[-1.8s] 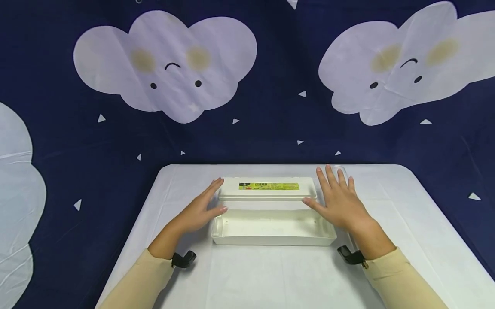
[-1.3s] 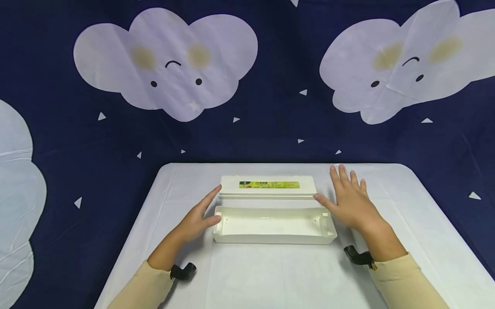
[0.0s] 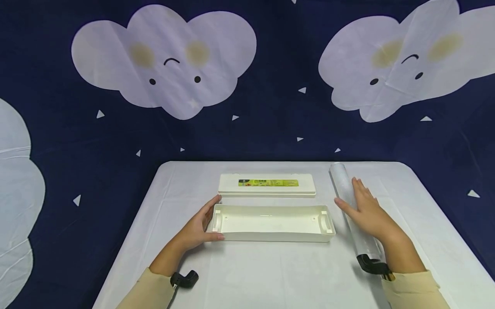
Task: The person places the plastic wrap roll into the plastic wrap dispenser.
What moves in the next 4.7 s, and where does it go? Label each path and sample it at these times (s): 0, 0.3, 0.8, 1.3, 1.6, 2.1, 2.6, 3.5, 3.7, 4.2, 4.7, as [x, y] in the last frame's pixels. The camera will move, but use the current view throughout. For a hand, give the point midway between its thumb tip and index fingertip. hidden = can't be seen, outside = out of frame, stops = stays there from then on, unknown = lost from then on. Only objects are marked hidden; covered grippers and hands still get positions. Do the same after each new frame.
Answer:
right hand: [348, 189] [352, 192] [351, 201] stops

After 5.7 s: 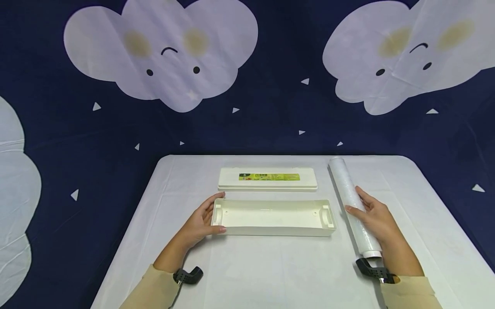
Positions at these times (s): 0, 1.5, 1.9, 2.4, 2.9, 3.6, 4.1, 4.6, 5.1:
plastic wrap roll: [353, 203] [352, 196] [346, 195] [338, 195] [331, 195] [318, 193] [315, 194] [311, 195] [307, 198]
right hand: [352, 196] [351, 186] [345, 185] [335, 186] [328, 187] [314, 186] [311, 187] [306, 189] [302, 192]

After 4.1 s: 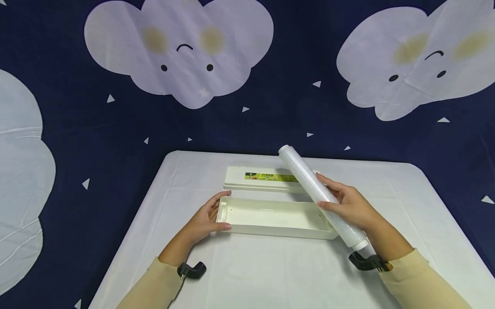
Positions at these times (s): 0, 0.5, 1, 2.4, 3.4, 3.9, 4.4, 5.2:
plastic wrap roll: [322, 197] [318, 197] [314, 199] [298, 207] [287, 210] [285, 212] [283, 213] [280, 214]
right hand: [318, 189] [313, 191] [309, 193] [294, 203] [289, 213] [289, 215] [289, 217] [284, 216]

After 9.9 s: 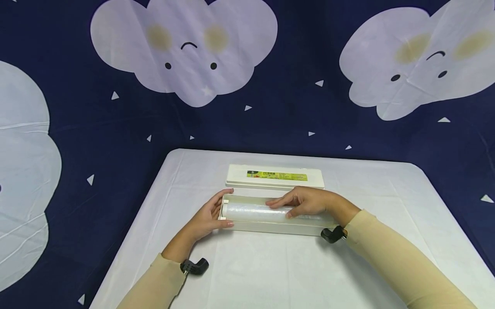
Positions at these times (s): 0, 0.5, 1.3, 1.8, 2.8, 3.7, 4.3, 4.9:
right hand: [279, 214] [279, 214] [282, 209] [286, 208] [296, 208] [305, 205] [318, 202] [329, 203]

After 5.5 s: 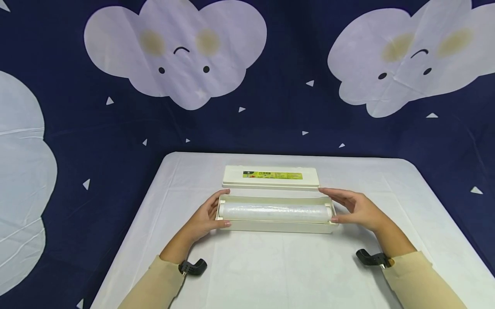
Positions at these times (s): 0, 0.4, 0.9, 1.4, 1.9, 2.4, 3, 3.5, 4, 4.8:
left hand: [230, 207] [230, 207] [230, 208] [230, 207] [230, 207] [223, 192] [231, 174] stops

